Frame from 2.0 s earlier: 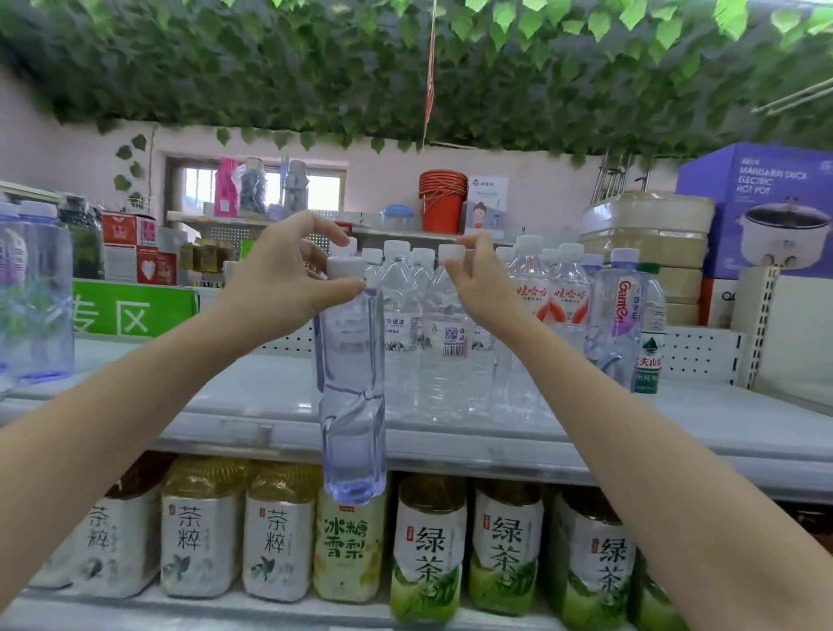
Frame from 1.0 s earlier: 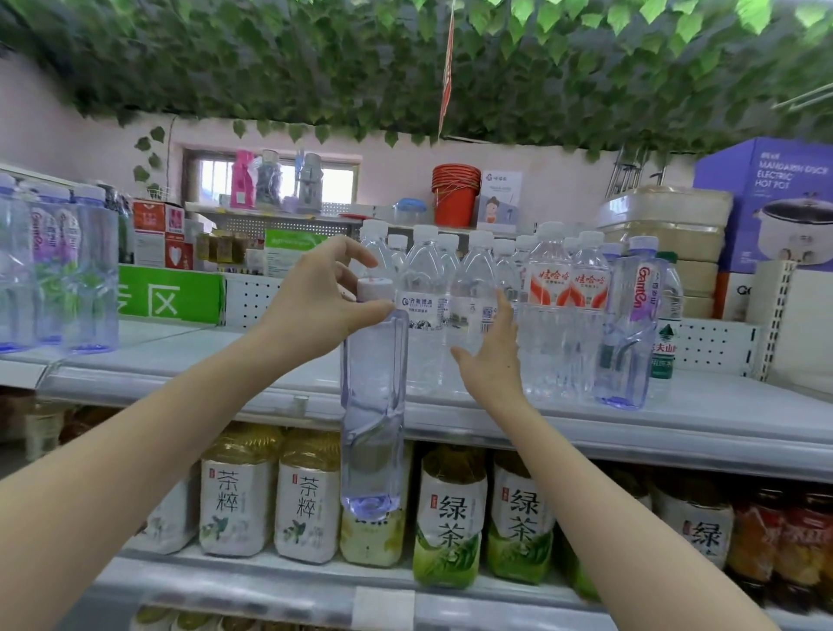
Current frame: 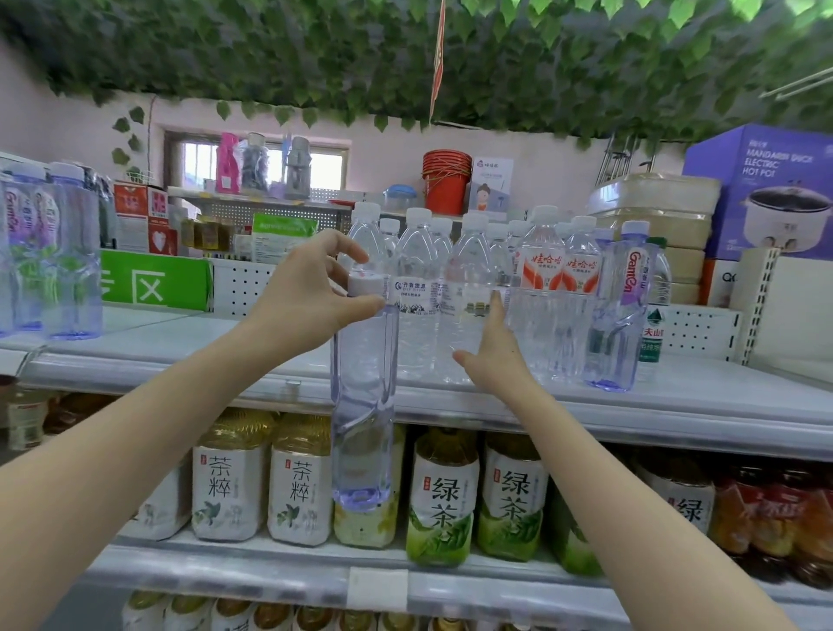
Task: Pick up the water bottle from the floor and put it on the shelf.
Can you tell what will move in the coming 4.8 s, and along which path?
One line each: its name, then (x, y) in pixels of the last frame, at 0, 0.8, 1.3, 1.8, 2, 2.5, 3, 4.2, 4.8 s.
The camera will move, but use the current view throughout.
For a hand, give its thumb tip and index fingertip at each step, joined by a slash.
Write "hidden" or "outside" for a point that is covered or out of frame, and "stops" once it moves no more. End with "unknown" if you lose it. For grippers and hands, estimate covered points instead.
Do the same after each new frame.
purple Ganten water bottle: (363, 394) (368, 398) (368, 398) (377, 401) (379, 399) (376, 396) (379, 399) (372, 392) (440, 413)
clear water bottle with white label: (470, 299) (467, 300) (468, 301) (475, 300) (477, 301) (478, 302) (476, 301) (464, 302) (477, 274)
left hand: (389, 299)/(371, 258) (388, 305)/(372, 266) (392, 306)/(376, 266) (401, 310)/(382, 269) (403, 310)/(385, 271) (400, 305)/(381, 265) (401, 309)/(386, 272) (403, 294)/(386, 254) (468, 306)/(450, 274)
right hand: (453, 350)/(498, 288) (446, 352)/(501, 294) (438, 354)/(487, 316) (449, 348)/(495, 315) (441, 346)/(502, 313) (453, 345)/(498, 312) (455, 353)/(496, 317) (440, 355)/(487, 323) (501, 390)/(512, 360)

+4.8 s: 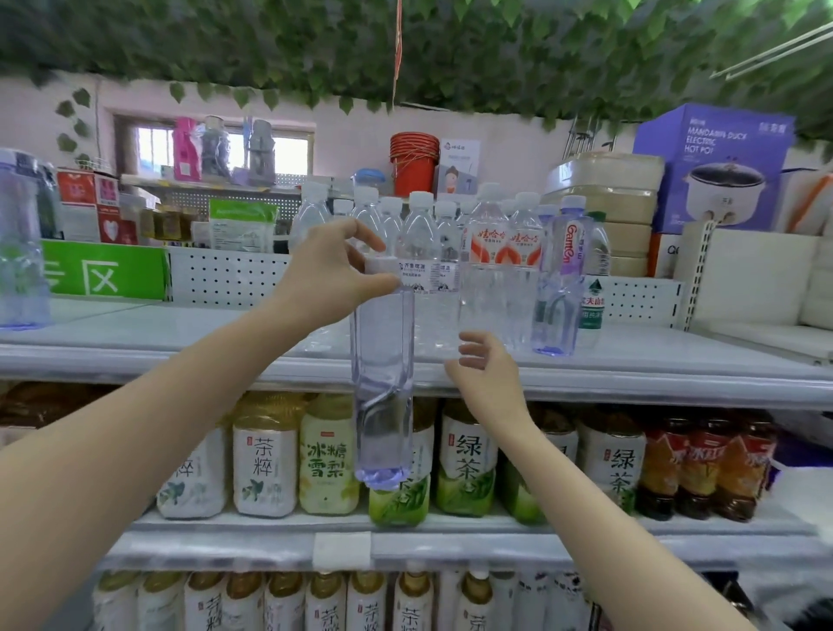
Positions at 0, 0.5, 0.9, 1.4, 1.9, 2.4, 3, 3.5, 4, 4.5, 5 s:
purple Ganten water bottle: (383, 377) (502, 358) (526, 349) (535, 356) (515, 356) (530, 324) (563, 260) (544, 277) (544, 286) (549, 280) (553, 280)
left hand: (405, 276)/(388, 247) (523, 275)/(500, 265) (578, 271)/(530, 253) (591, 279)/(555, 259) (590, 296)/(554, 244) (607, 270)/(558, 222) (506, 282)/(508, 273) (503, 285)/(506, 273) (501, 286)/(504, 275) (494, 294)/(497, 284) (475, 328)/(473, 314)
right hand: (446, 357)/(457, 330) (557, 452)/(574, 376) (581, 426)/(610, 369) (566, 433)/(573, 372) (556, 428)/(555, 363) (560, 392)/(592, 335) (566, 303)/(607, 274) (547, 317)/(583, 290) (544, 318)/(581, 293) (550, 323)/(584, 291) (567, 345)/(591, 310)

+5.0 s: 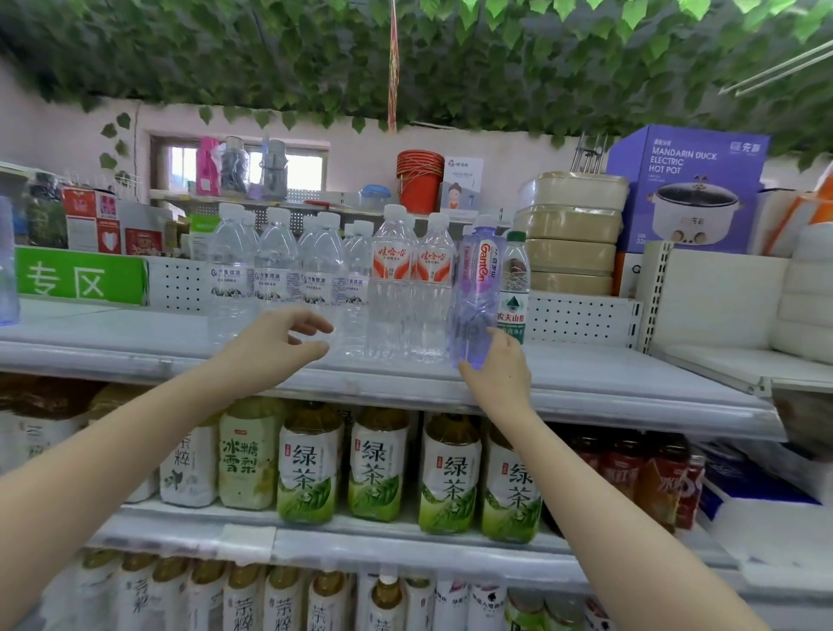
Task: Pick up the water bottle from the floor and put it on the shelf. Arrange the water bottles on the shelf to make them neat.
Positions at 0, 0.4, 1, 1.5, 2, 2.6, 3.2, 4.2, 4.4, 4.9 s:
left hand: (329, 338)/(336, 325) (309, 416)/(314, 390) outside/(315, 627) outside outside outside outside outside outside outside
right hand: (460, 359)/(491, 327) (457, 444)/(467, 399) outside/(449, 604) outside outside outside outside outside outside outside

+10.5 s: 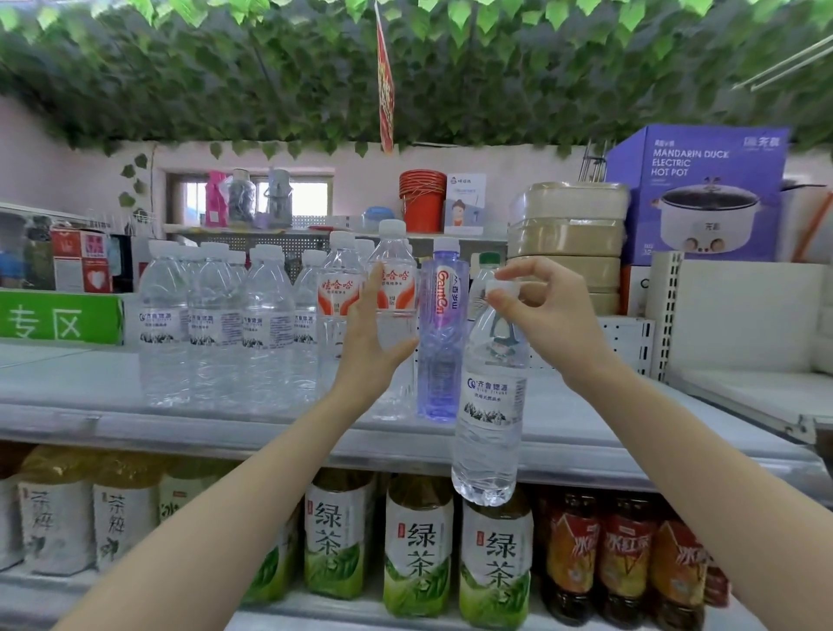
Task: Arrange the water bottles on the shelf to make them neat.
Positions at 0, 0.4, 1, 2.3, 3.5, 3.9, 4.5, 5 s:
clear water bottle with white label: (492, 394) (491, 407) (469, 418) (234, 442) (188, 333) (245, 314) (267, 321) (286, 328)
left hand: (419, 334)/(380, 260) (416, 337)/(383, 266) (395, 370)/(377, 289) (245, 484)/(203, 378) (197, 360)/(150, 292) (254, 332)/(213, 274) (279, 338)/(236, 282) (297, 344)/(254, 291)
right hand: (487, 290)/(495, 275) (487, 305)/(494, 290) (464, 316)/(473, 301) (257, 348)/(280, 314) (258, 357)/(244, 351) (322, 356)/(307, 352) (343, 366)/(330, 360) (365, 372)/(353, 364)

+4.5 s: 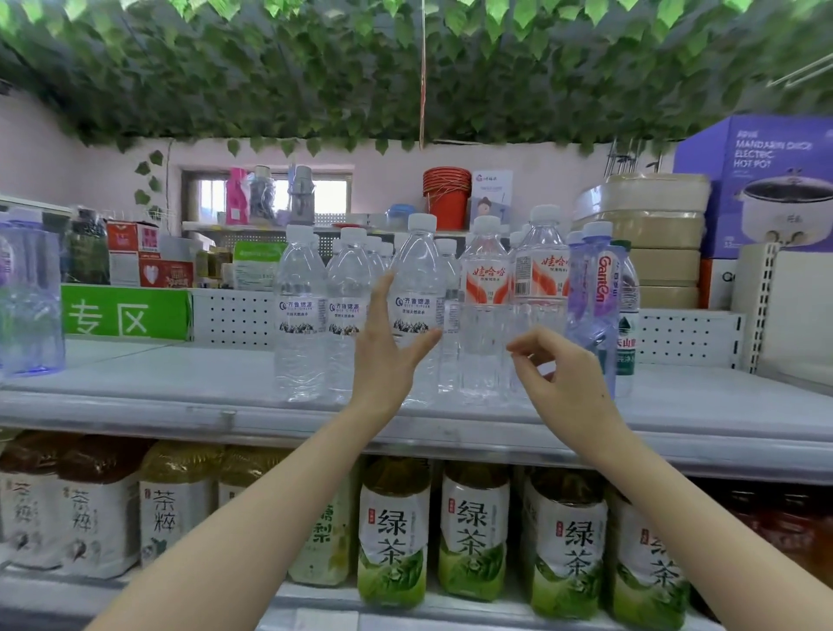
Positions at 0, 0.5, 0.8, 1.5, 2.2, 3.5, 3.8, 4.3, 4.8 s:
left hand: (442, 327)/(395, 268) (449, 333)/(402, 278) (451, 336)/(405, 276) (428, 374)/(398, 299) (293, 332)/(275, 288) (268, 276)/(308, 288) (280, 281)/(323, 295) (277, 270)/(326, 295) (282, 279)/(328, 303)
right hand: (517, 356)/(503, 350) (540, 362)/(530, 353) (537, 369)/(527, 361) (514, 381)/(503, 372) (425, 347)/(413, 336) (405, 316)/(405, 295) (411, 320)/(408, 298) (410, 324)/(404, 304) (412, 326)/(405, 307)

